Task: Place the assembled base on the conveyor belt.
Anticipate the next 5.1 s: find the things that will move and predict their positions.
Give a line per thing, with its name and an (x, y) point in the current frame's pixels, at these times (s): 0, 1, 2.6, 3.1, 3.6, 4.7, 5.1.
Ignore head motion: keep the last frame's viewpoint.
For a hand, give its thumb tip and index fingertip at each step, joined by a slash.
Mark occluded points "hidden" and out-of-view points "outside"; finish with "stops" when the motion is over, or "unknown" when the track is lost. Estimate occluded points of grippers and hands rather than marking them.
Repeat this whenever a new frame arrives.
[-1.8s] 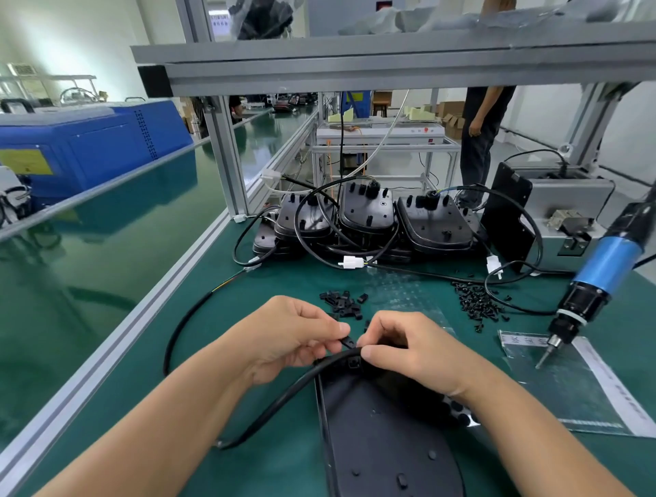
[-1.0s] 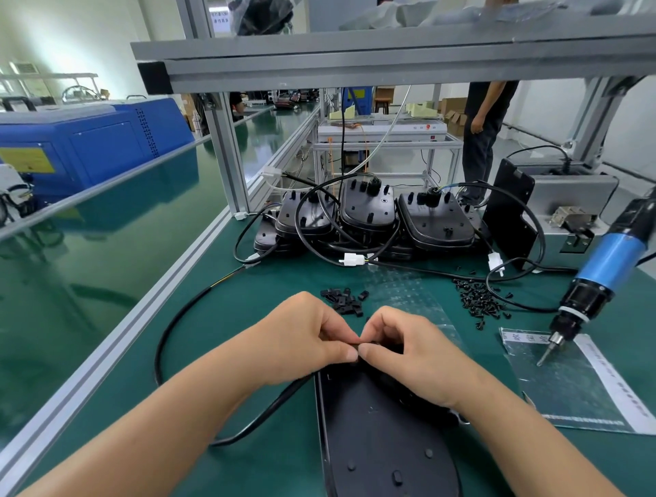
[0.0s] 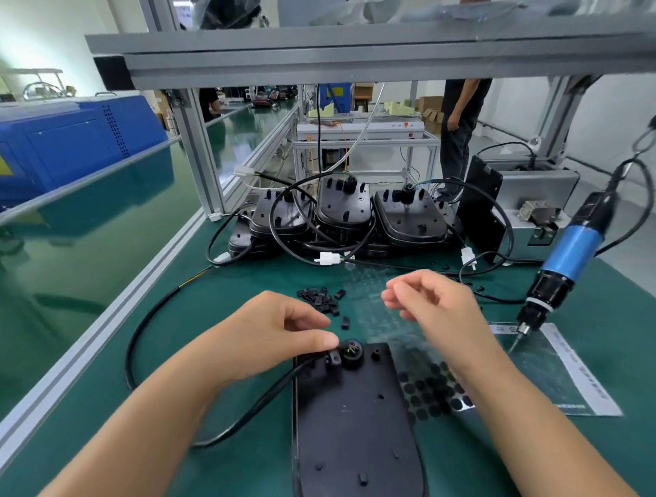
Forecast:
black plastic base with cable: (354, 425) (376, 441) (376, 441) (376, 441) (353, 425) (361, 423) (363, 425)
blue and black electric screwdriver: (571, 253) (571, 253) hidden hidden (512, 193) (304, 221) (293, 220)
small black cable clamp: (334, 359) hidden hidden hidden hidden (311, 351) (309, 352)
small black screw: hidden hidden (399, 325) (385, 334) (371, 343) (314, 344) (311, 348)
left hand: (339, 341)/(337, 327) (476, 303)/(466, 307) (401, 343)/(413, 328) unknown
right hand: (395, 285)/(384, 286) (594, 268)/(584, 274) unknown

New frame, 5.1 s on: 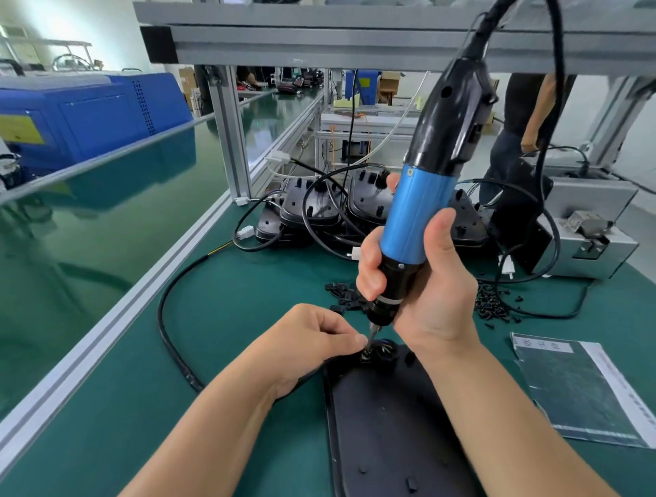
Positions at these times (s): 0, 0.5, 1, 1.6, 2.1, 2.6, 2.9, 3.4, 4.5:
black plastic base with cable: (395, 430) (380, 433) (389, 428) (381, 413) (346, 403) (362, 429) stops
blue and black electric screwdriver: (417, 213) (403, 216) (529, 205) (605, 259) (628, 276) stops
clear sheet of black dot stickers: (438, 363) (438, 363) (438, 363) (438, 363) (420, 354) (429, 338) (439, 341) (441, 344) (452, 355)
small black cable clamp: (367, 355) (368, 359) (389, 350) stops
round black sticker: hidden hidden hidden hidden hidden hidden hidden (447, 332) (466, 335)
left hand: (367, 341)/(361, 348) (368, 341)/(365, 352) (364, 339)/(360, 349) (346, 332)/(347, 341) (367, 320)/(365, 307) (448, 360)/(436, 344) (445, 337)/(432, 348) (447, 332)/(432, 353) (451, 334)/(412, 351)
right hand: (438, 210)/(378, 214) (425, 203)/(353, 193) (542, 187)/(496, 205) (602, 257)/(588, 254) (455, 408)/(423, 343) (436, 369)/(446, 343) (454, 338)/(449, 327) (447, 332)/(455, 330) (469, 330)/(470, 338)

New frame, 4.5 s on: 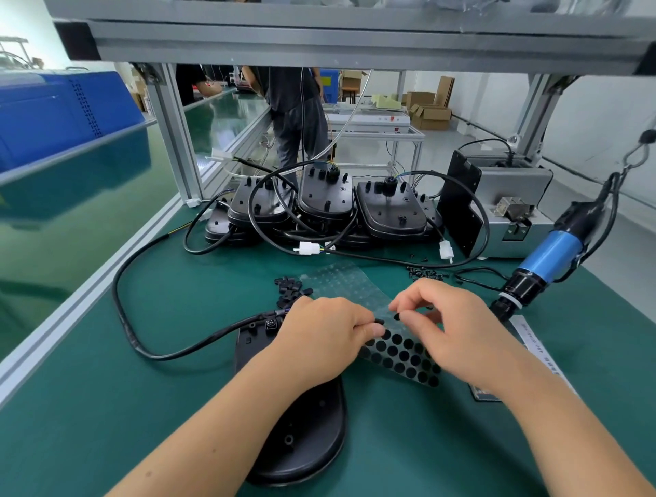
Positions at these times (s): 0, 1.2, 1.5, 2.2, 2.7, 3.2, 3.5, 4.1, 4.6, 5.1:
black plastic base with cable: (302, 415) (290, 401) (292, 401) (295, 400) (294, 399) (293, 399) (293, 398) (293, 426) (291, 411) (218, 350)
clear sheet of black dot stickers: (387, 336) (394, 320) stops
round black sticker: (397, 317) (314, 359) (313, 359) (314, 361) (315, 360) hidden hidden hidden hidden (238, 320)
left hand: (385, 316)/(350, 336) (271, 306)/(283, 306) (272, 306)/(284, 309) (272, 308)/(283, 310) (272, 308)/(283, 313) (139, 289)/(99, 291) (121, 297)/(124, 301) (266, 312)/(288, 294) (215, 316)/(217, 306) (166, 387)/(171, 358)
right hand: (400, 312)/(399, 319) (311, 357)/(310, 368) (311, 356)/(310, 366) (313, 361)/(315, 354) (307, 353)/(323, 343) (332, 346)/(332, 350) (325, 342)/(330, 353) (284, 247)/(273, 259) (323, 354)/(313, 357) (262, 300)/(260, 276)

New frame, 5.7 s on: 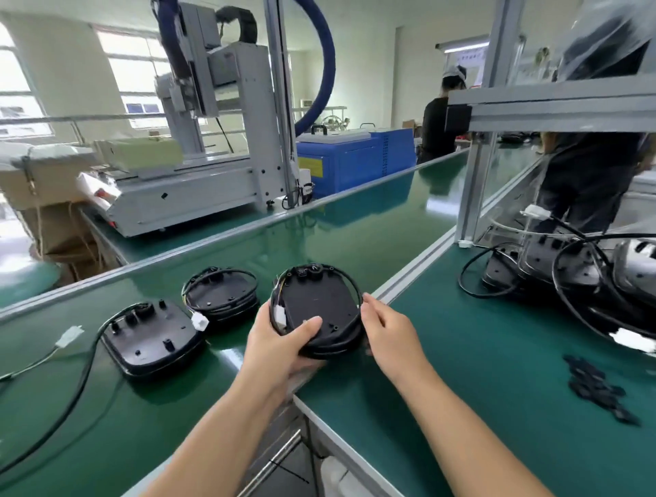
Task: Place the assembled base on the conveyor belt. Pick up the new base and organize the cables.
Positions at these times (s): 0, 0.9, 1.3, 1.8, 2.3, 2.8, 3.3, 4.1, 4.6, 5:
black plastic base with cable: (317, 307) (280, 263) (280, 270) stops
black plastic base with cable: (559, 261) (559, 261) (559, 261) (559, 261) (549, 253) (491, 275) (549, 461) (571, 464) stops
black plastic base with cable: (638, 272) (638, 272) (638, 272) (638, 272) (638, 272) (638, 272) (638, 272) (638, 272) outside outside
left hand: (321, 320)/(303, 301) (285, 256)/(255, 269) (321, 245)/(313, 243) (545, 243)/(527, 242) (536, 242)/(518, 253) (472, 262)/(477, 273) (545, 453)/(490, 452) (552, 288)/(566, 290) outside/(619, 281) (614, 216)/(598, 242)
right hand: (363, 302)/(361, 290) (364, 319)/(350, 313) (514, 332)/(497, 325) outside outside (631, 348)/(611, 339) (624, 448)/(632, 478) outside/(653, 407) outside outside/(654, 355)

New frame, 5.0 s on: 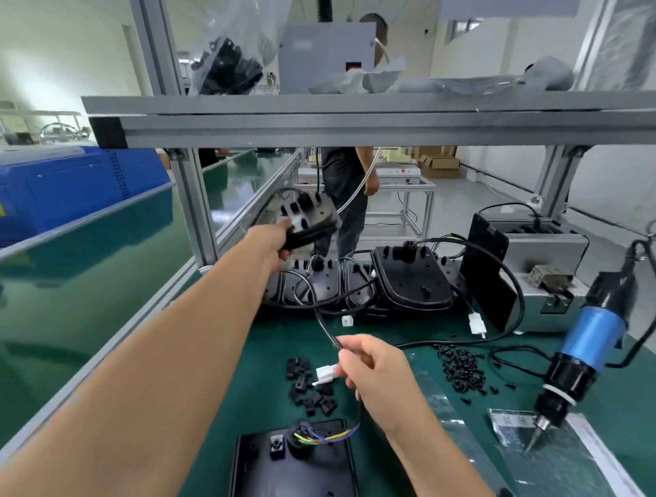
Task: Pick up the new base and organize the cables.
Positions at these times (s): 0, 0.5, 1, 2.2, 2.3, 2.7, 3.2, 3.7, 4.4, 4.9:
black plastic base with cable: (295, 469) (295, 469) (295, 469) (295, 469) (295, 469) (295, 469) (295, 469) (295, 469) outside outside
black plastic base with cable: (310, 218) (315, 260) (325, 269) stops
left hand: (294, 220)/(294, 244) (301, 254)/(284, 270) (220, 275)/(226, 286) (160, 248)/(140, 245) (163, 234)/(139, 226) (180, 167)/(214, 197) (102, 97)/(134, 101) (33, 118)/(54, 113) (205, 363)/(208, 362) (294, 398)/(305, 385)
right hand: (341, 354)/(330, 343) (338, 382)/(322, 376) (330, 368)/(342, 380) (296, 400)/(295, 408) (297, 376)/(312, 399) (236, 232)/(225, 223) (170, 166)/(192, 206) (122, 200)/(142, 261) (311, 493)/(283, 486) (330, 483)/(316, 485)

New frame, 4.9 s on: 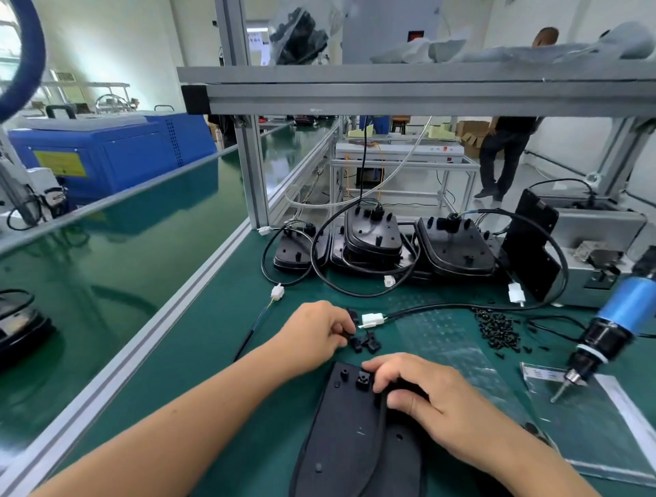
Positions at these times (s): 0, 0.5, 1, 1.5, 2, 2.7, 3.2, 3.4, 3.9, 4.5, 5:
black plastic base with cable: (359, 439) (408, 454) (409, 461) (410, 462) (406, 461) (410, 466) stops
blue and black electric screwdriver: (629, 304) (629, 304) (629, 304) (629, 304) (629, 304) (629, 304) (629, 304) (629, 304) (629, 304) (629, 296) (608, 212)
small black cable clamp: hidden (369, 347) (379, 368) (380, 373) (379, 373) (380, 381) (379, 384) (381, 385) hidden hidden hidden
small black screw: hidden hidden hidden hidden hidden hidden hidden hidden hidden (526, 351) (446, 336)
left hand: (344, 336)/(353, 328) (365, 338)/(375, 340) (380, 358)/(392, 358) (382, 372)/(397, 349) (378, 362)/(374, 369) (380, 361)/(371, 373) (376, 368)/(373, 372) (402, 346)/(395, 352) (500, 351)/(507, 343) (524, 351)/(527, 350) (443, 345)/(453, 333)
right hand: (380, 394)/(371, 390) (381, 382)/(388, 376) (380, 372)/(387, 373) (385, 366)/(386, 369) (385, 357)/(391, 366) (384, 361)/(384, 371) (385, 362)/(381, 369) (473, 302)/(457, 306) (636, 312)/(621, 305) (616, 294)/(592, 305) (575, 222)/(549, 211)

